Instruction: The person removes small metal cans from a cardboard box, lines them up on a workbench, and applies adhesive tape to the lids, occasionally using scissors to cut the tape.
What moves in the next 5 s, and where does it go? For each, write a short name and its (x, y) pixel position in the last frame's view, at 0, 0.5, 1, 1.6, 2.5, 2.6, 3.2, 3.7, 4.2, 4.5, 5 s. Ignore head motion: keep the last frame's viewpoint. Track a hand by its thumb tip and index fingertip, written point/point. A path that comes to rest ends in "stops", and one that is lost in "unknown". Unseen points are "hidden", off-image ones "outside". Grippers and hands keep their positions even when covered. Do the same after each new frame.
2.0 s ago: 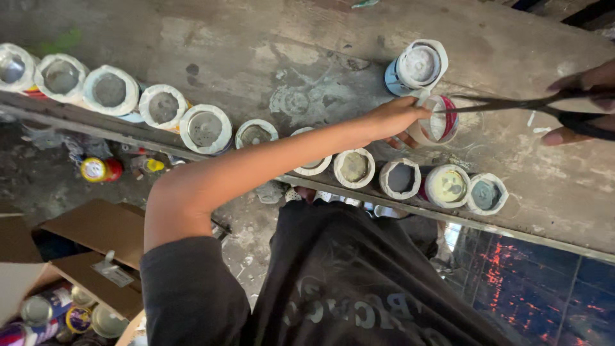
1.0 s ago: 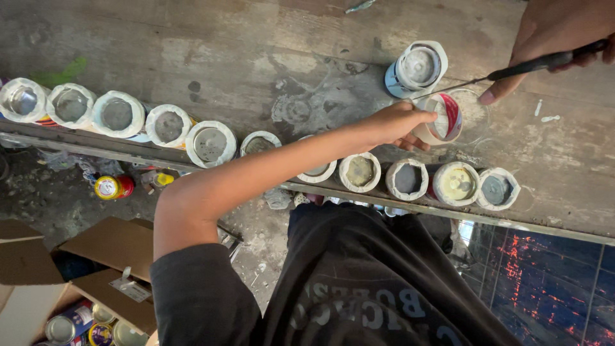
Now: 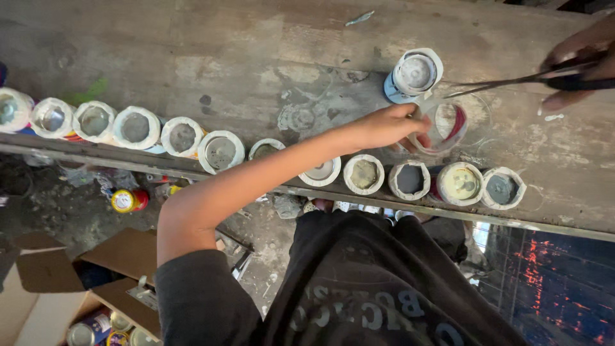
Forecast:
black-handled scissors: (534, 79) (531, 92) (538, 90) stops
roll of adhesive tape: (440, 127) (480, 118) (516, 123) (519, 116) (503, 120) stops
left hand: (426, 125)/(427, 128) (462, 121)/(449, 117) (491, 118)/(482, 112) (389, 113)/(385, 48) (400, 91)/(408, 46) (398, 93)/(409, 52) (400, 72)/(397, 54) (405, 94)/(400, 86) (403, 91)/(402, 75) (391, 90)/(401, 83) (407, 53)/(407, 50)
right hand: (524, 104)/(538, 86) (532, 123)/(553, 95) (530, 107)/(525, 117) (512, 96)/(524, 73) (426, 101)/(432, 49) (433, 99)/(431, 54) (418, 81)/(417, 56) (426, 89)/(431, 63) (425, 96)/(421, 85) (430, 74)/(433, 63) (421, 62)/(427, 60)

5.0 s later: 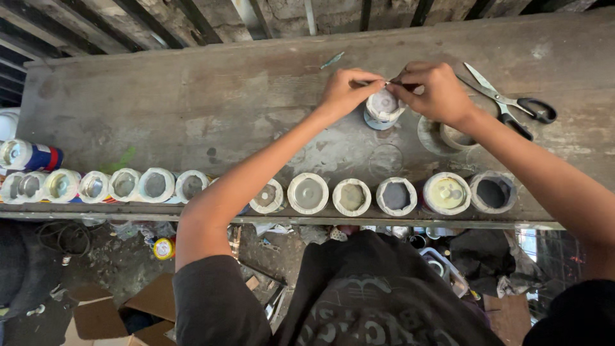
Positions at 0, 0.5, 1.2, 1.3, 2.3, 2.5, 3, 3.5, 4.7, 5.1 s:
left hand: (381, 84)/(382, 81) (382, 102)/(385, 91) (389, 87)/(377, 85) (389, 87)/(378, 85) (374, 119)/(385, 116) (378, 126)/(385, 122) (380, 100)/(381, 87) (392, 94)/(386, 91) (393, 121)/(391, 81) (377, 132)/(372, 87)
right hand: (393, 90)/(398, 87) (399, 89)/(405, 98) (404, 97)/(407, 101) (403, 96)/(406, 101) (411, 130)/(399, 114) (405, 130)/(398, 117) (410, 105)/(415, 98) (410, 101)/(420, 110) (409, 117)/(409, 102) (393, 134)/(386, 99)

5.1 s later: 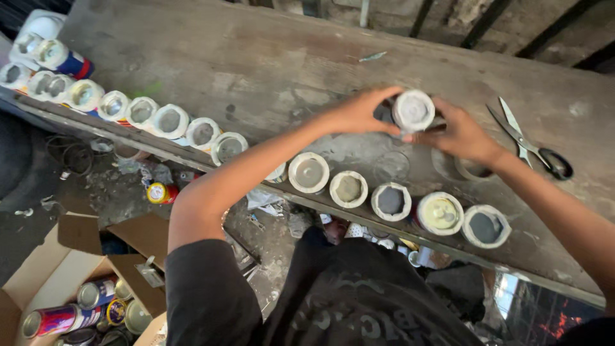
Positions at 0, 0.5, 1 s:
light blue can with taped lid: (413, 114) (265, 49) (120, 63)
left hand: (396, 135)/(405, 92) (251, 75)/(241, 29) (118, 75)/(96, 35)
right hand: (411, 141)/(414, 107) (265, 87)/(272, 42) (142, 92)/(134, 50)

